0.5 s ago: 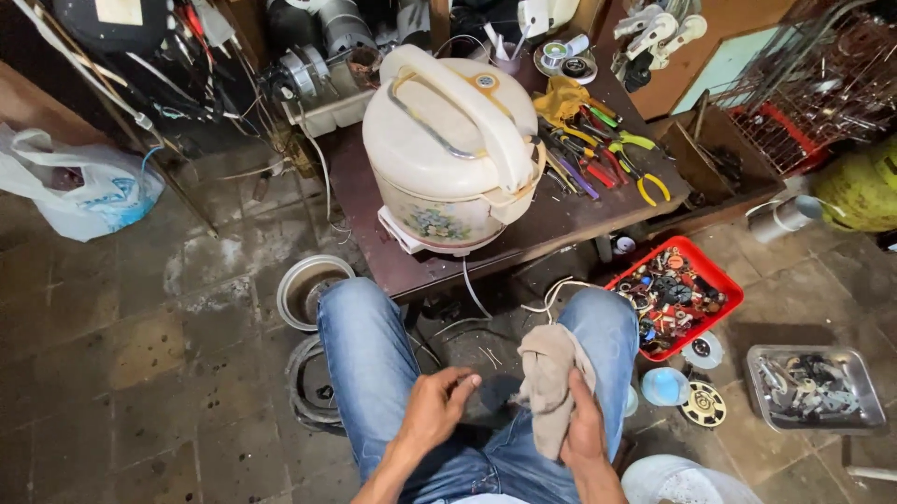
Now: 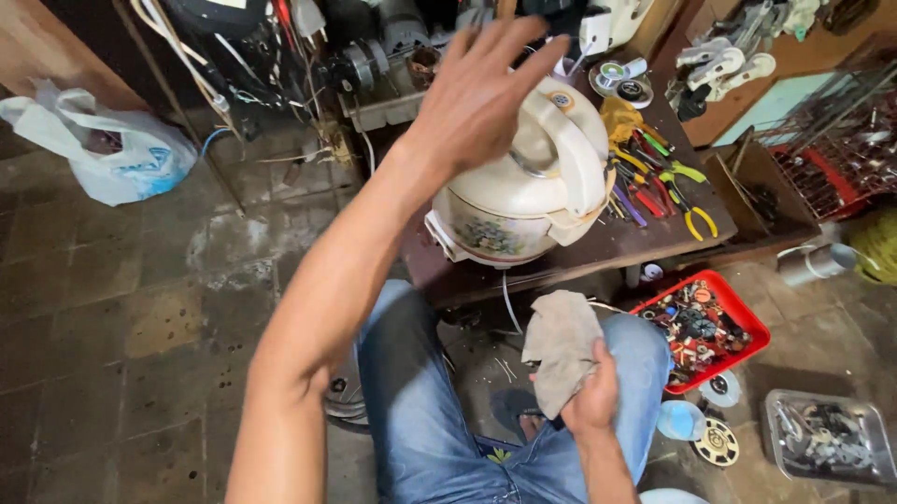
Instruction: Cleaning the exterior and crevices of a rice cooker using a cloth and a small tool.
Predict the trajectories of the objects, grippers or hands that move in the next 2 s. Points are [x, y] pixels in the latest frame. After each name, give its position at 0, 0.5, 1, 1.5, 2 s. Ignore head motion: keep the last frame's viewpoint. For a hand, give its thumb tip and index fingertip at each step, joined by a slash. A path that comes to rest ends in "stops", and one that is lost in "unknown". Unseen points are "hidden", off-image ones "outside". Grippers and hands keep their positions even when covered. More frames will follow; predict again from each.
white floral rice cooker: [516, 171] [521, 158] [500, 155] [506, 162] [523, 163]
beige cloth: [561, 347] [523, 342] [483, 293] [501, 323] [536, 355]
left hand: [495, 104]/[553, 47] [591, 96]/[563, 103] [589, 66]/[550, 78] [595, 68]/[557, 75] [552, 369]/[541, 325]
right hand: [601, 344]/[569, 321] [531, 341]/[532, 324] [491, 287]/[493, 273] [507, 320]/[505, 301] [585, 397]/[515, 391]

